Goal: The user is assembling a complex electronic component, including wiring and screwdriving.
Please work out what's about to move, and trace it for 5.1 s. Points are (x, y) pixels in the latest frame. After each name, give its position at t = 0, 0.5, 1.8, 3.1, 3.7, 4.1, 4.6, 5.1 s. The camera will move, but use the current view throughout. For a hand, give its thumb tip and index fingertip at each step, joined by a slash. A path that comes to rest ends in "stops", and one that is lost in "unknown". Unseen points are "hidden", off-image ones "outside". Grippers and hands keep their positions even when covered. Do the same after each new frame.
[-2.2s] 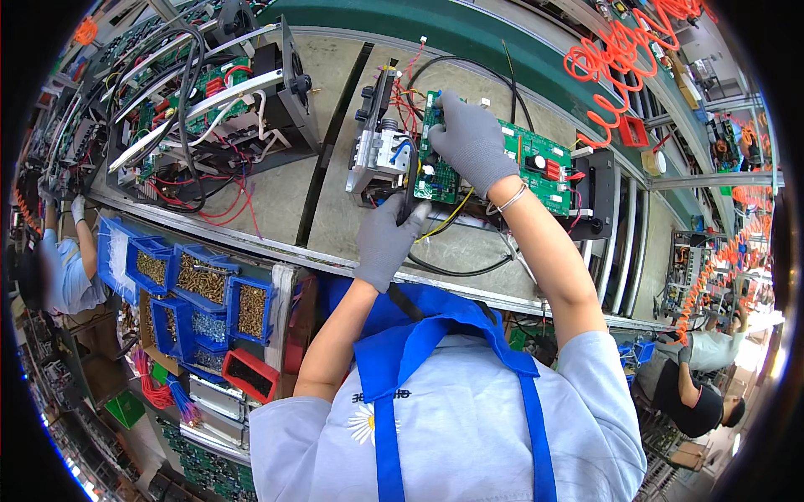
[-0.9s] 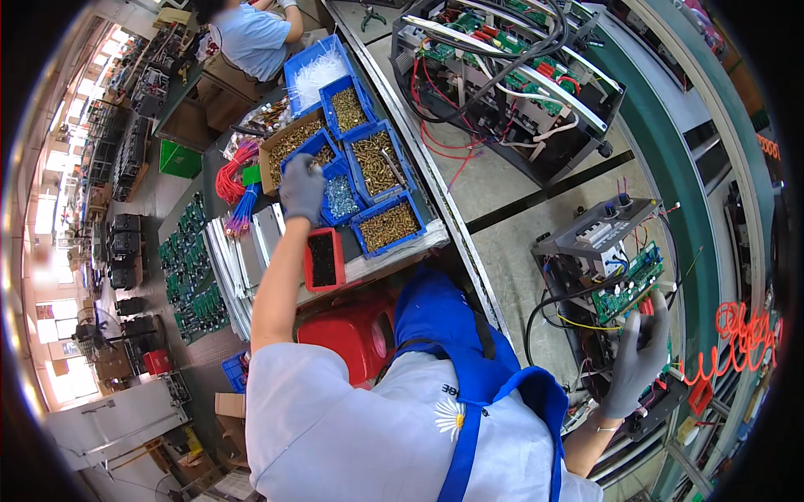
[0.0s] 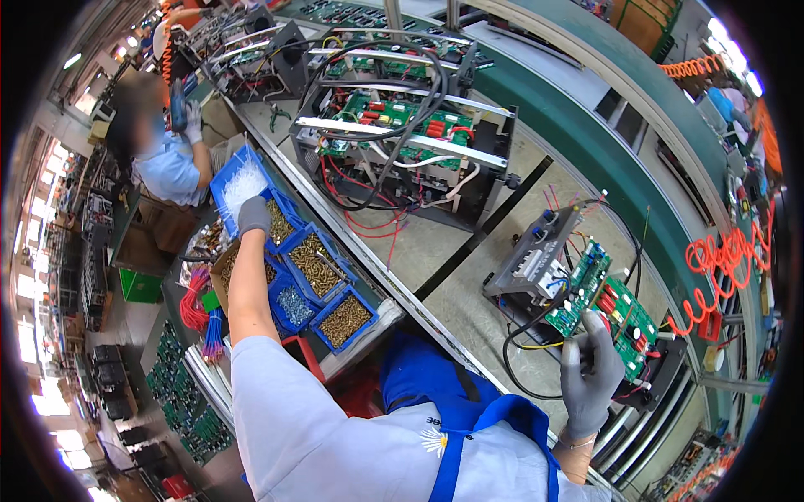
orange electric screwdriver: hidden outside hidden (675, 441) (691, 379) (693, 304) (676, 450) (658, 478)
handful of small brass screws: hidden hidden (555, 453) (529, 350) (536, 337) (530, 344) (522, 354) (539, 358)
left hand: (263, 206)/(264, 203) (415, 268)/(426, 274) (572, 447)/(571, 444) (538, 324)/(547, 334) (550, 307)/(549, 319) (550, 307)/(548, 318) (525, 343)/(534, 336) (538, 344)/(547, 343)
right hand: (574, 348)/(588, 315) (571, 424)/(593, 407) outside (675, 488)/(713, 407) (695, 409)/(701, 331) (700, 341)/(688, 286) outside/(717, 428) outside/(704, 462)

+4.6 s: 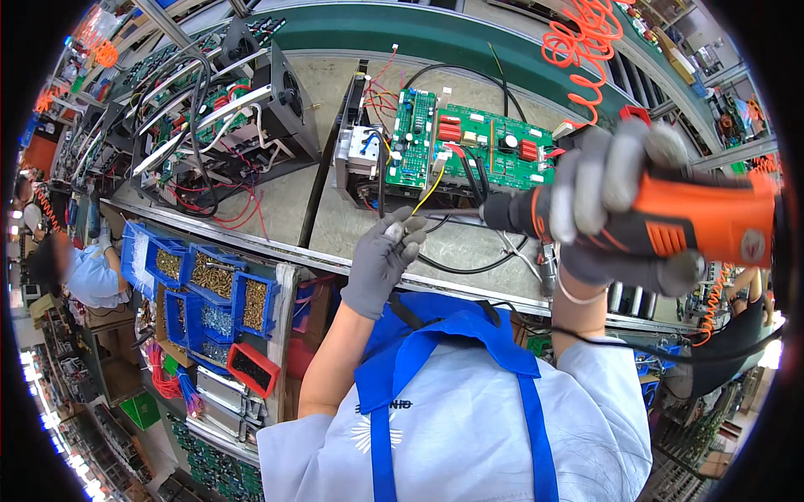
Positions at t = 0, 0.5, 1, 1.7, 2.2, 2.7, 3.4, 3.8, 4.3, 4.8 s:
orange electric screwdriver: (634, 216) (634, 270) (623, 230) outside outside outside (627, 194) (622, 205) (564, 54) outside
handful of small brass screws: (402, 233) (410, 225) (396, 210) hidden hidden hidden (357, 201) (365, 203) (375, 192) (351, 255)
left hand: (393, 221)/(406, 211) (395, 213)/(410, 207) (376, 193)/(399, 196) (428, 107)/(419, 103) (425, 107)/(415, 105) (374, 51)/(395, 46) (337, 179)/(362, 177) (343, 177)/(367, 174) (345, 152)/(387, 157) (346, 231)/(366, 229)
right hand: (693, 303)/(657, 116) (682, 351)/(701, 204) (694, 307)/(692, 165) outside outside outside (704, 288)/(703, 102) (694, 303)/(695, 105) (672, 85)/outside outside

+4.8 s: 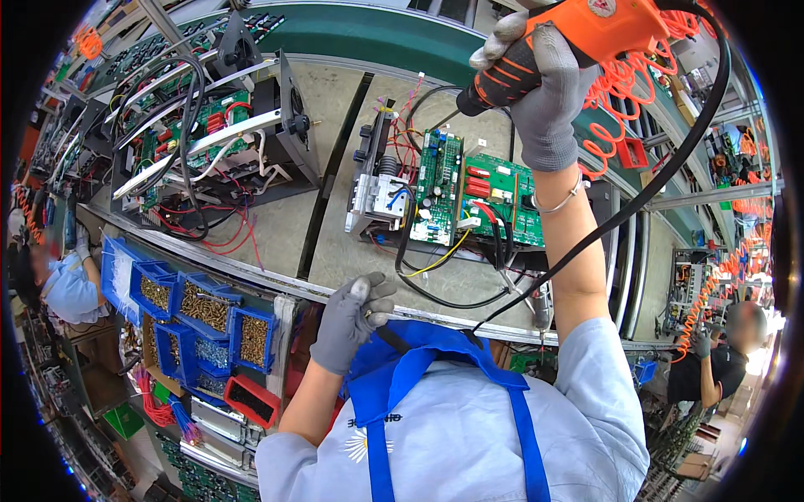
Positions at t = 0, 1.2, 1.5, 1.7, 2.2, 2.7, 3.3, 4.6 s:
orange electric screwdriver: (553, 50) (604, 75) (648, 355) (644, 361) (637, 340) (604, 264) (534, 156) (580, 409)
handful of small brass screws: (367, 306) (392, 308) (413, 288) (419, 293) (414, 296) (406, 296) (397, 299) hidden
left hand: (363, 283)/(380, 277) (387, 284)/(400, 272) (395, 276)/(419, 278) (404, 280)/(424, 279) (394, 268)/(428, 272) (385, 269)/(418, 271) (382, 276)/(407, 275) (470, 321)/(480, 324)
right hand: (550, 32)/outside (622, 69)/outside (671, 406)/(712, 340) (664, 408)/(697, 345) (668, 381)/(683, 274) (613, 295)/(554, 156) (468, 177)/(443, 123) (592, 391)/(599, 381)

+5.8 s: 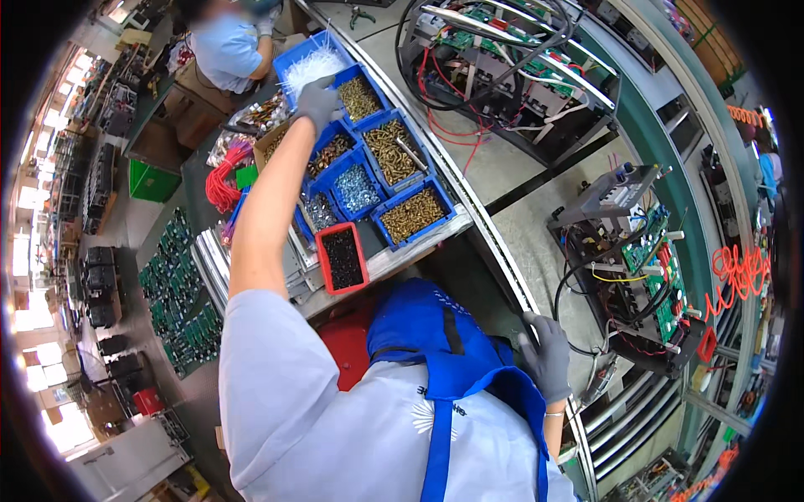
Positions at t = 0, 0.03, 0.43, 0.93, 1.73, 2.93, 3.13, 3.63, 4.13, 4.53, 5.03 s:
long silver metal rail: hidden hidden hidden hidden hidden hidden hidden (185, 283) (547, 214) (662, 302) (643, 292)
long silver metal rail: hidden hidden hidden hidden hidden hidden hidden (185, 299) (519, 265) (563, 302) (564, 314)
left hand: (310, 107)/(306, 92) (312, 105)/(305, 94) (197, 263)/(190, 263) (227, 324)/(221, 329) (227, 327)/(227, 333) (233, 332)/(236, 336) (226, 333)/(229, 337) (223, 305)/(225, 304) (499, 257)/(513, 260) (545, 299)/(542, 303) (545, 318)/(534, 328)
right hand: (524, 337)/(528, 315) (520, 335)/(524, 313) (487, 311)/(482, 291) (485, 331)/(479, 312) (489, 325)/(484, 307) (469, 317)/(466, 298) (466, 317)/(462, 297) (439, 314)/(431, 286) (552, 322)/(553, 313) (621, 386)/(617, 380) (638, 370)/(644, 371)

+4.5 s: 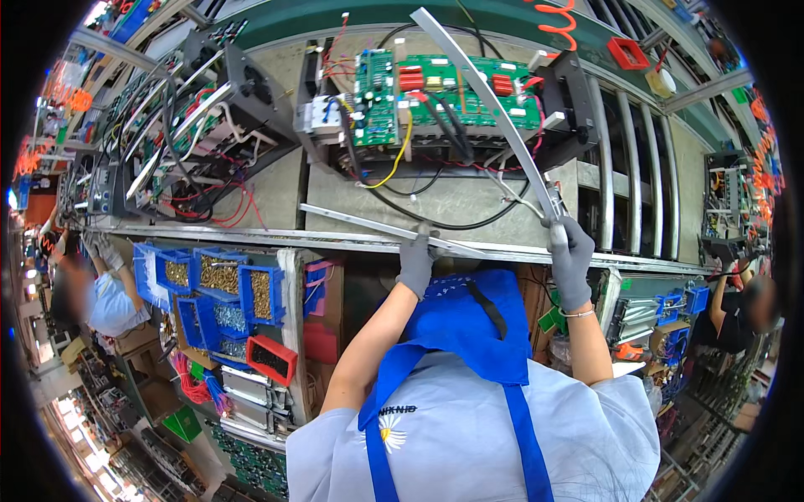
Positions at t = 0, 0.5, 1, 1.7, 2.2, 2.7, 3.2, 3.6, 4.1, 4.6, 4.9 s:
long silver metal rail: (496, 110) (449, 136) (654, 157) (661, 335) (541, 210) (545, 198) (525, 227) stops
long silver metal rail: (396, 231) (421, 229) (415, 236) stops
silver pneumatic screwdriver: (558, 203) (558, 203) (558, 203) (558, 203) (531, 207) (546, 207) stops
white sleeved cable with connector: (509, 193) (509, 193) (509, 193) (516, 203) (505, 191) (502, 207) (481, 201) (436, 242) (460, 183) (435, 169) (408, 172)
left hand: (418, 223)/(426, 224) (448, 228)/(450, 243) (492, 215)/(492, 206) (513, 191)/(517, 191) (508, 207)/(516, 202) (513, 192)/(513, 195) (441, 268)/(452, 234) (425, 276)/(442, 234) (384, 206)/(395, 181) (424, 187)/(419, 156) (389, 176)/(389, 162)
right hand: (552, 227)/(546, 223) (551, 196)/(561, 187) (579, 179)/(556, 188) (607, 281)/(579, 272) (541, 208)/(545, 215) (531, 210)/(544, 205) (535, 207)/(554, 181) (425, 255)/(414, 205) (508, 158)/(503, 137) (434, 179)/(428, 158) (414, 174)/(409, 163)

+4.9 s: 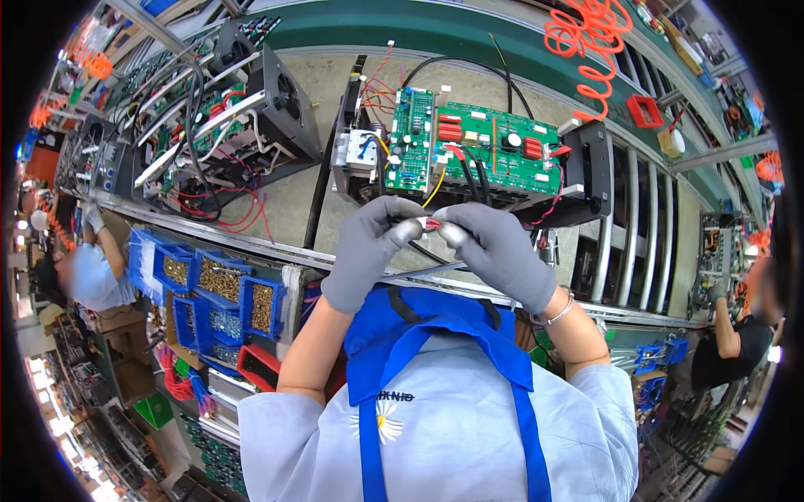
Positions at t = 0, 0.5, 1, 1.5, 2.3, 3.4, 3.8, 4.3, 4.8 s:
white sleeved cable with connector: (440, 227) (417, 178) (414, 166) (411, 178) (489, 218) (430, 188) (457, 186) (450, 222) (436, 216)
left hand: (420, 227)/(420, 211) (388, 204)/(376, 192) (416, 196)/(415, 197) (404, 212)/(396, 195) (421, 162)/(433, 153) (415, 155)/(435, 146) (417, 156)/(435, 145) (443, 126)/(443, 118) (452, 78)/(442, 28)
right hand: (445, 230)/(441, 217) (417, 178)/(424, 175) (418, 186)/(427, 183) (428, 200)/(428, 187) (528, 255)/(530, 249) (424, 192)/(412, 193) (467, 188)/(457, 186) (460, 106)/(462, 96) (468, 267)/(467, 241)

